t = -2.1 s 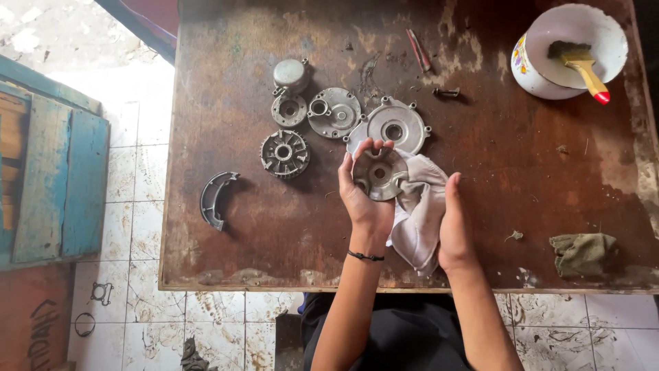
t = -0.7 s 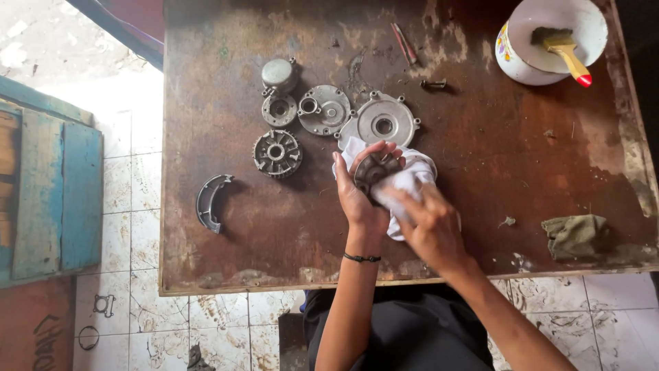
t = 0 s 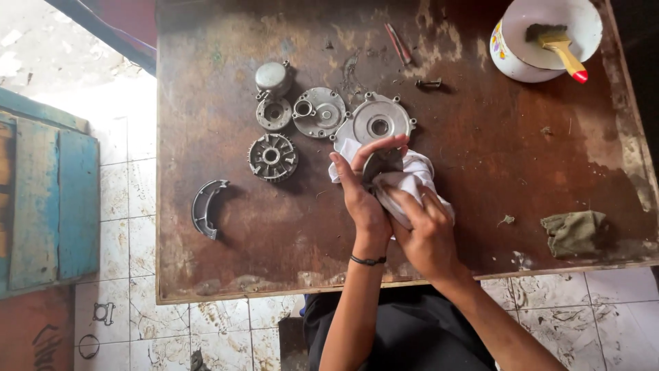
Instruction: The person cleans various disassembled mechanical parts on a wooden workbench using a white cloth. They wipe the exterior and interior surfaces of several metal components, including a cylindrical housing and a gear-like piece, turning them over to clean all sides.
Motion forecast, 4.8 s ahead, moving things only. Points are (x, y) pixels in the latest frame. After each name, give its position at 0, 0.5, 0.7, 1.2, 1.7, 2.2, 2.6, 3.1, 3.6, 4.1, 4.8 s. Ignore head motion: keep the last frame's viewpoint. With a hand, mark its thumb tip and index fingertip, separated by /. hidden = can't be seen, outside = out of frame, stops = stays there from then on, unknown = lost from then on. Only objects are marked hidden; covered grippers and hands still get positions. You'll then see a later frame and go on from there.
round notched metal ramp plate: (382, 167) (379, 181) (374, 176) (379, 181) (375, 179) (371, 188) (377, 187) (377, 178) (380, 177) (357, 181) (378, 183)
white cloth: (410, 188) (410, 187) (422, 202) (414, 176) (408, 180) (410, 185) (411, 176) (411, 180) (401, 188) (399, 196) (415, 196)
left hand: (332, 160)/(391, 146) (325, 163)/(385, 136) (311, 161)/(374, 133) (323, 169)/(375, 139) (323, 167)/(378, 147) (320, 177)/(369, 159) (329, 166)/(380, 150) (327, 166)/(373, 152) (329, 161)/(378, 150) (302, 166)/(343, 147) (345, 158)/(386, 143)
right hand: (392, 206)/(387, 183) (409, 221)/(400, 192) (419, 193)/(417, 168) (403, 186)/(404, 167) (402, 202)/(389, 177) (400, 228)/(382, 210) (404, 195)/(395, 172) (394, 226)/(378, 200) (399, 212)/(385, 191) (400, 220)/(387, 197) (407, 200)/(416, 169)

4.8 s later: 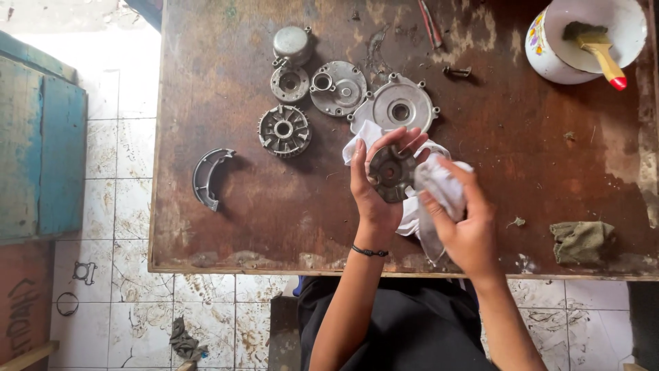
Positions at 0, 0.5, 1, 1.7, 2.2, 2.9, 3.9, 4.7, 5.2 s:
round notched metal ramp plate: (390, 173) (388, 168) (396, 181) (398, 176) (402, 172) (396, 177) (404, 178) (400, 179) (383, 177)
white cloth: (432, 192) (419, 178) (425, 171) (413, 156) (403, 158) (409, 160) (422, 172) (425, 174) (425, 169)
left hand: (357, 143)/(404, 130) (347, 147)/(408, 134) (359, 144)/(430, 136) (356, 147)/(419, 143) (362, 152)/(420, 143) (352, 142)/(420, 128) (362, 143)/(426, 120) (348, 145)/(411, 123) (333, 147)/(397, 124)
right hand: (423, 195)/(437, 162) (416, 198)/(410, 184) (423, 181)/(425, 159) (415, 204)/(410, 180) (405, 189)/(409, 171) (417, 190)/(416, 162) (414, 193)/(422, 171) (431, 157)/(433, 139) (404, 186)/(402, 165)

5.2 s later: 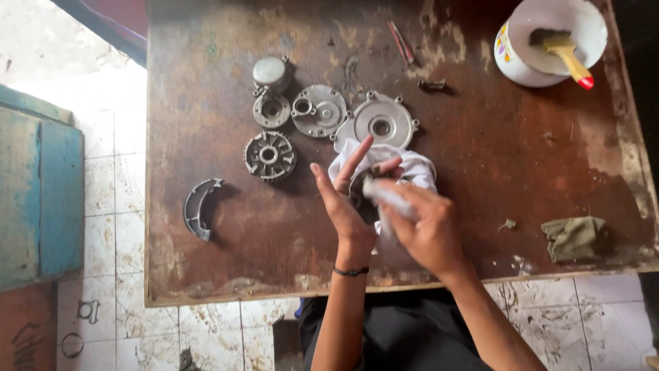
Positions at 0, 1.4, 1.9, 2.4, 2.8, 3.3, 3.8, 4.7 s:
white cloth: (399, 182) (398, 179) (407, 179) (401, 176) (410, 186) (401, 179) (403, 173) (422, 202)
left hand: (312, 169)/(372, 141) (312, 166)/(367, 141) (302, 171)/(345, 140) (306, 175)/(355, 152) (308, 184)/(354, 162) (317, 179)/(355, 167) (317, 175)/(363, 160) (310, 174)/(347, 147)
right hand: (382, 201)/(378, 181) (393, 180)/(389, 156) (387, 235)/(364, 206) (391, 216)/(382, 192) (406, 188)/(406, 159) (390, 221)/(376, 192) (383, 222)/(376, 191) (471, 185)/(446, 164)

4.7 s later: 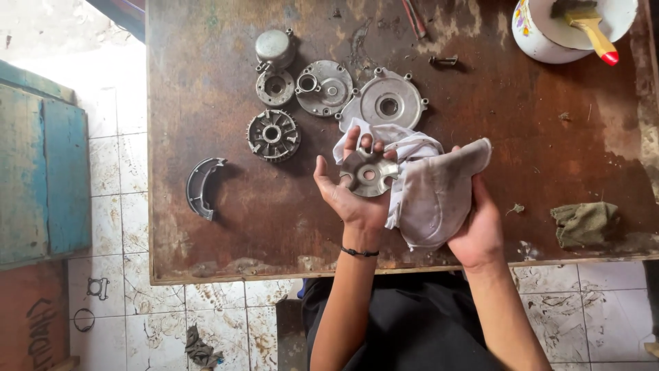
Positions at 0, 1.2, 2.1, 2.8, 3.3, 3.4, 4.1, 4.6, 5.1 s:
round notched metal ramp plate: (369, 174) (358, 180) (388, 168) (382, 179) (383, 173) (388, 178) (386, 170) (380, 171) (382, 178)
white cloth: (430, 189) (420, 168) (420, 179) (419, 169) (431, 169) (433, 173) (427, 167) (421, 170) (420, 171)
left hand: (316, 158)/(354, 130) (302, 164)/(344, 131) (349, 149)/(401, 139) (348, 152)/(387, 152) (343, 143)/(387, 147) (352, 145)/(397, 149) (351, 159)/(394, 146) (341, 158)/(388, 150) (343, 159)/(385, 151)
right hand: (482, 172)/(457, 150) (421, 188)/(413, 172) (408, 217)/(397, 199) (424, 191)/(413, 176) (430, 214)/(426, 204) (429, 207)/(422, 196) (415, 195)/(404, 181) (413, 207)/(406, 193) (414, 213)/(406, 196)

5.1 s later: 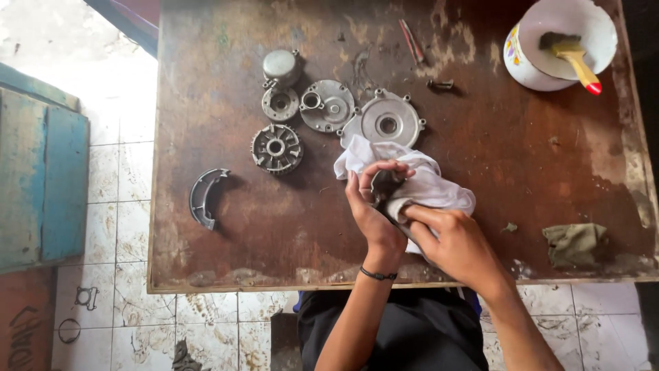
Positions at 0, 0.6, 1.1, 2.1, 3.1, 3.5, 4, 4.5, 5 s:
round notched metal ramp plate: (385, 190) (380, 185) (385, 191) (409, 193) (416, 192) (413, 194) (450, 185) (482, 176) (467, 189)
white cloth: (422, 183) (425, 185) (425, 190) (423, 187) (430, 176) (439, 189) (423, 182) (441, 186) (429, 197)
left hand: (349, 170)/(389, 164) (342, 164)/(385, 158) (349, 165)/(388, 164) (370, 171)/(428, 171) (372, 171)/(439, 168) (360, 168)/(426, 165) (375, 163)/(419, 151) (428, 167)/(437, 154) (426, 216)/(428, 199)
right hand: (415, 224)/(408, 207) (423, 215)/(417, 202) (431, 212)/(422, 198) (431, 202)/(423, 198) (444, 200)/(440, 189) (437, 216)/(435, 206) (439, 213)/(422, 192) (524, 169)/(488, 157) (529, 164)/(498, 151)

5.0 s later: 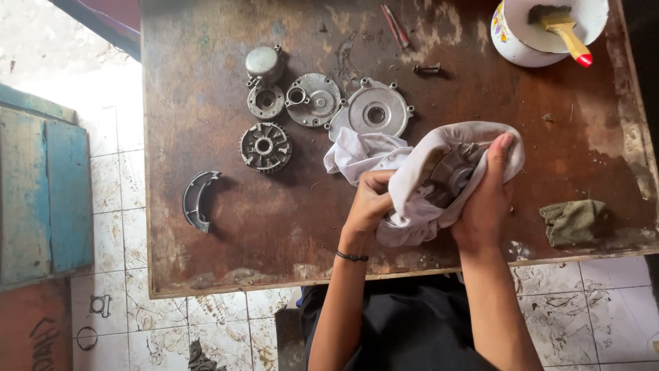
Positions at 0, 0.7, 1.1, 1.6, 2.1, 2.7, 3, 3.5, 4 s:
round notched metal ramp plate: (453, 173) (434, 162) (414, 157) (400, 161) (431, 161) (447, 149) (435, 149) (399, 149) (397, 185)
white cloth: (417, 183) (411, 163) (397, 168) (403, 179) (412, 176) (417, 176) (419, 179) (435, 178) (465, 167)
left hand: (416, 203)/(418, 185) (395, 159)/(400, 180) (386, 156)/(398, 141) (365, 152)/(388, 146) (396, 165)/(412, 164) (361, 148)/(341, 129) (418, 165)/(418, 155) (380, 152)/(389, 148) (384, 150)/(393, 159)
right hand: (512, 144)/(483, 132) (475, 145)/(455, 140) (436, 170)/(436, 145) (412, 202)/(423, 160) (448, 171)/(453, 148) (471, 170)/(466, 151) (452, 172)/(457, 154) (522, 171)/(514, 154) (537, 167)/(503, 117)

